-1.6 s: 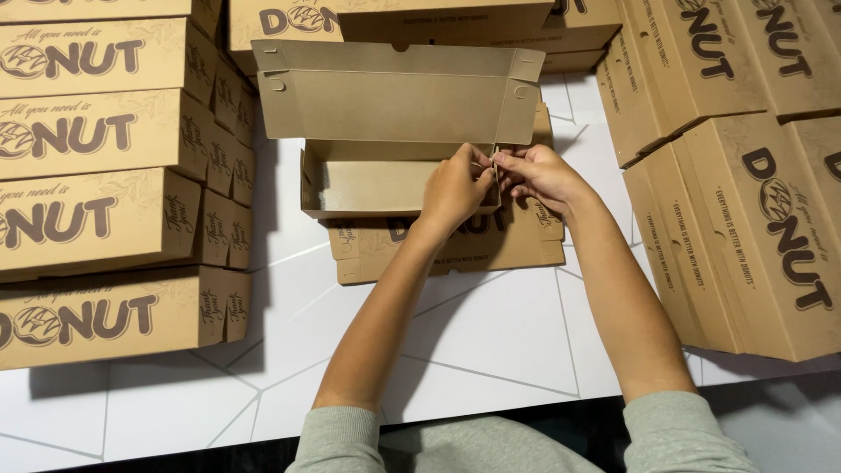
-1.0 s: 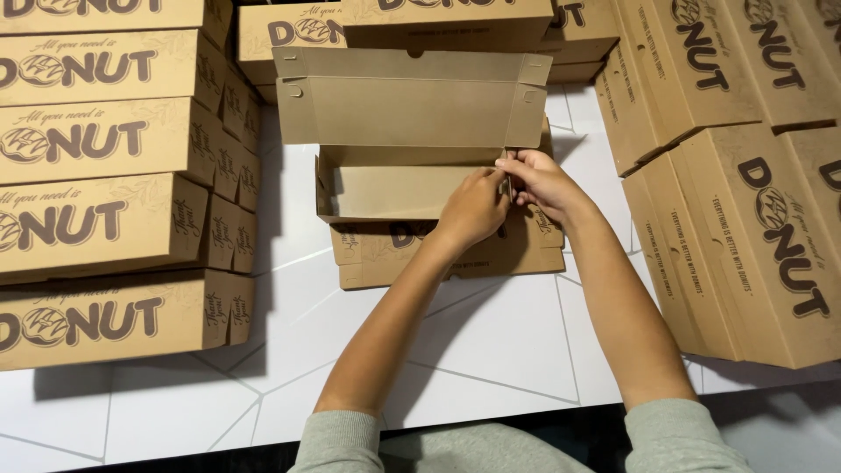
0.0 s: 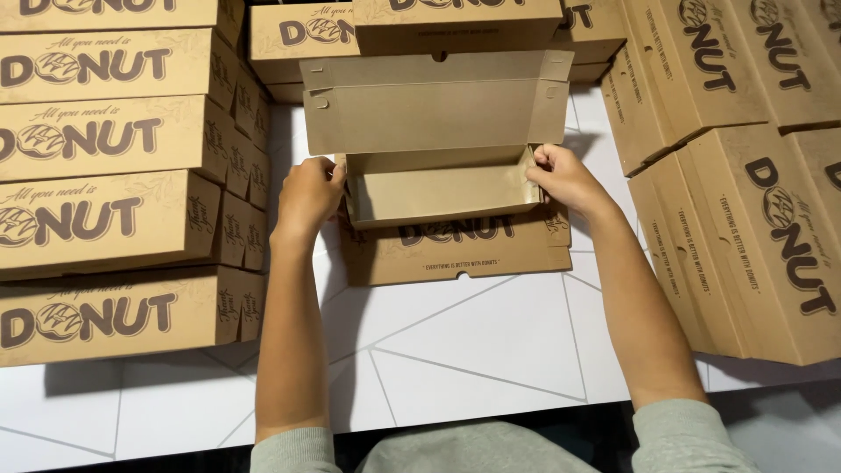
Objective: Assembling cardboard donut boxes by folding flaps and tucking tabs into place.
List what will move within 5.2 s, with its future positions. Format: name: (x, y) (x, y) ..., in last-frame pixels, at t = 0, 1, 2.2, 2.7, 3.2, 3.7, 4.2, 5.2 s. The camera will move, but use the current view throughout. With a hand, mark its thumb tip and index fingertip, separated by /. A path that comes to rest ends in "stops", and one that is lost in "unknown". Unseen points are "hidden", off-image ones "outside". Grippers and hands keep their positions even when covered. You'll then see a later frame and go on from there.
folded cardboard donut box: (440, 152) (441, 152) (445, 154) (445, 154) (446, 155) (447, 154) (445, 157) (373, 165)
left hand: (335, 170)/(331, 173) (356, 180)/(347, 177) (353, 186)/(349, 185) (355, 183)/(343, 178) (358, 173)/(347, 184) (359, 175)/(344, 173) (355, 174)/(343, 187) (493, 163)/(455, 161)
right hand: (524, 172)/(543, 168) (376, 190)/(354, 165) (375, 196)/(353, 165) (388, 195)/(358, 163) (392, 197)/(366, 174) (385, 201)/(370, 177) (575, 98)/(595, 69) (494, 161)/(488, 134)

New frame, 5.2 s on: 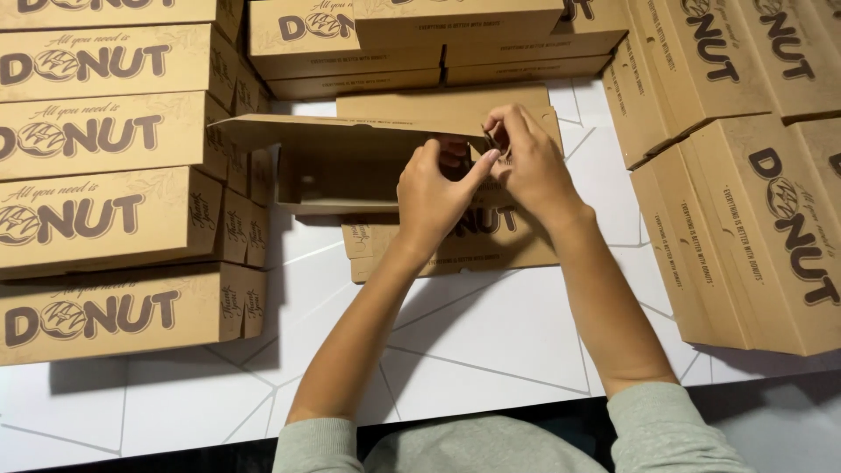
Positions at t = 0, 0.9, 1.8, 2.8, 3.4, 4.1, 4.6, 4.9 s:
folded cardboard donut box: (374, 160) (395, 144) (390, 147) (394, 141) (396, 131) (457, 132) (540, 132) (540, 132)
left hand: (495, 158)/(457, 156) (490, 163)/(482, 164) (486, 165)/(481, 164) (480, 165)/(480, 160) (497, 163)/(489, 145) (336, 123)/(354, 102) (423, 144)/(432, 134) (422, 142)/(431, 133)
right hand: (496, 156)/(489, 128) (510, 158)/(509, 149) (497, 163)/(500, 154) (492, 166)/(486, 153) (488, 156)/(508, 166) (569, 98)/(578, 119) (447, 153)/(455, 164) (458, 154)/(467, 150)

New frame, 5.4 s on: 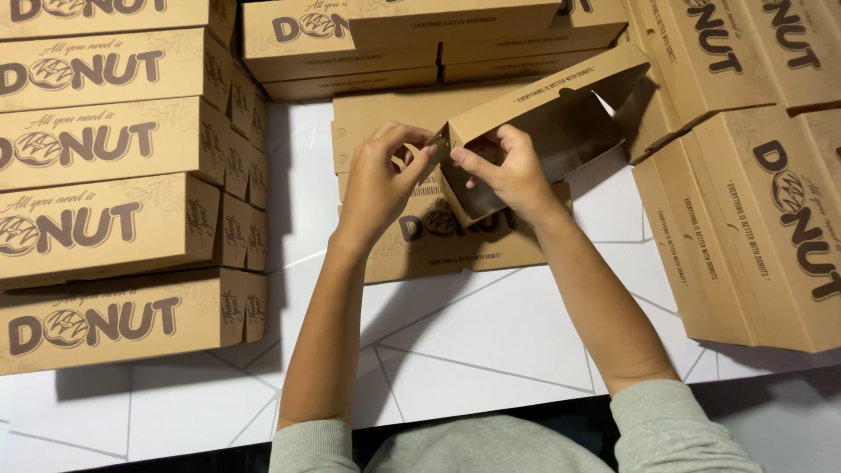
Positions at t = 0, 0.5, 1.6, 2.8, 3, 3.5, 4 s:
folded cardboard donut box: (541, 129) (539, 130) (448, 137) (451, 140) (456, 151) (453, 159) (452, 163)
left hand: (433, 149)/(436, 139) (433, 155)/(437, 142) (338, 135)/(332, 107) (330, 144)/(340, 100) (352, 164)/(370, 113) (403, 155)/(395, 135) (408, 163)/(366, 126)
right hand: (454, 152)/(461, 141) (455, 157)/(456, 141) (513, 135)/(492, 121) (569, 123)/(546, 86) (537, 149)/(530, 80) (485, 156)/(493, 127) (499, 160)/(515, 123)

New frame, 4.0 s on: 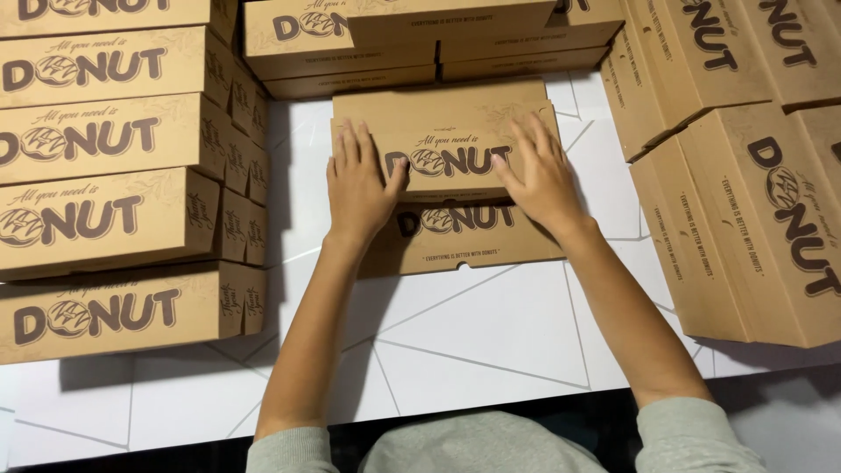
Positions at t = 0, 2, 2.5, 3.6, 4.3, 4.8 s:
folded cardboard donut box: (447, 160) (72, 313) stops
flat cardboard donut box blank: (456, 221) (456, 221) (456, 221) (453, 177) (477, 151) (494, 186)
left hand: (404, 160)/(363, 124) outside (439, 275)/(436, 227) (421, 257)/(423, 245) (336, 168)/(342, 153) (317, 102)/(311, 121)
right hand: (494, 158)/(510, 121) (476, 208)/(472, 203) (462, 283)/(452, 227) (501, 253)/(481, 227) (626, 154)/(624, 138) (657, 66)/(693, 30)

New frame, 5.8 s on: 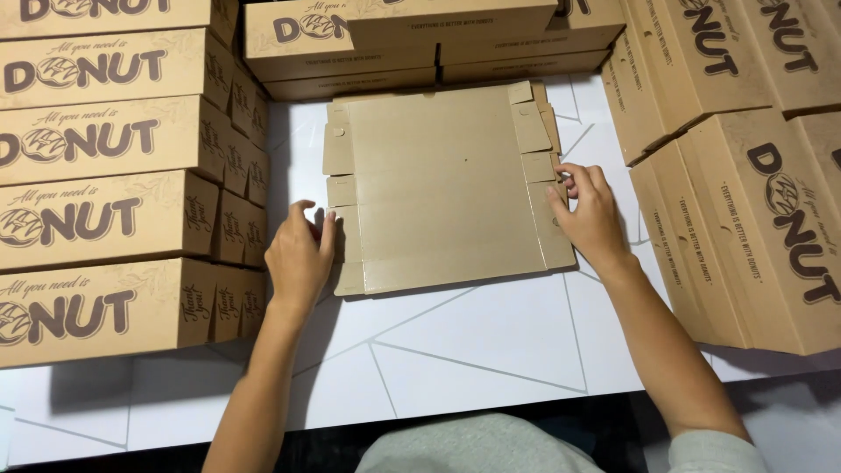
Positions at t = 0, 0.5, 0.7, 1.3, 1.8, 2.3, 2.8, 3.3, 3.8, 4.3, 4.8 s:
flat cardboard donut box blank: (444, 188) (442, 188) (443, 188) (436, 165) (436, 166) (435, 163) stops
left hand: (332, 216)/(312, 209) (345, 271)/(338, 255) (369, 280)/(352, 265) (345, 205)/(335, 199) (354, 215)/(337, 229) (371, 235)/(348, 220) (357, 248)/(352, 220) (427, 247)/(428, 217) (525, 219)/(538, 196) (522, 220)/(532, 204) (524, 221)/(529, 210)
right hand: (552, 193)/(559, 173) (555, 233)/(569, 244) (542, 249)/(555, 252) (534, 191)/(550, 206) (539, 199)/(543, 205) (537, 196)/(544, 198) (538, 200)/(536, 201) (539, 198)/(534, 195) (554, 191)/(553, 193) (557, 194)/(558, 193) (578, 180)/(557, 187)

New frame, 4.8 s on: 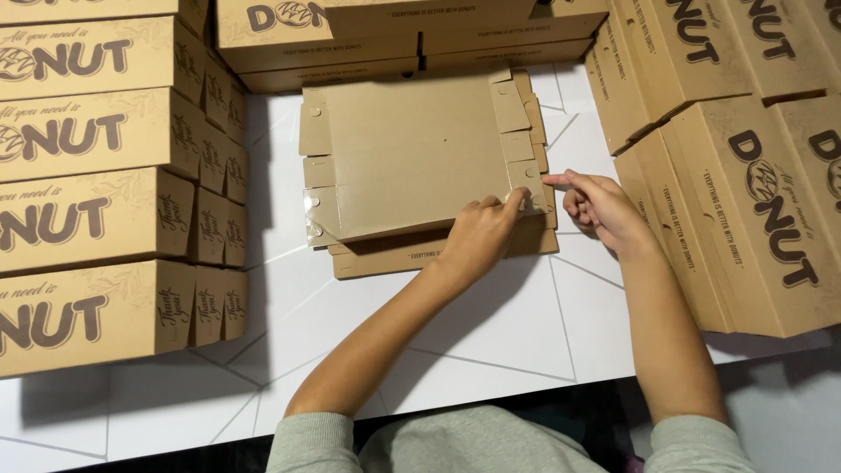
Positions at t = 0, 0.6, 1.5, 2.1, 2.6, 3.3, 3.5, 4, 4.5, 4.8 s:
left hand: (514, 215)/(518, 204) (511, 215)/(516, 198) (513, 216)/(516, 195) (512, 221)/(517, 206) (282, 224)/(286, 210) (328, 224)/(321, 214) (328, 223)/(324, 218) (327, 219)/(325, 222) (332, 227)/(323, 218) (332, 227)/(324, 218)
right hand: (567, 173)/(546, 180) (538, 196)/(529, 199) (538, 193)/(530, 197) (524, 197)/(529, 196) (480, 214)/(484, 212) (356, 248)/(343, 219) (354, 244)/(341, 218) stops

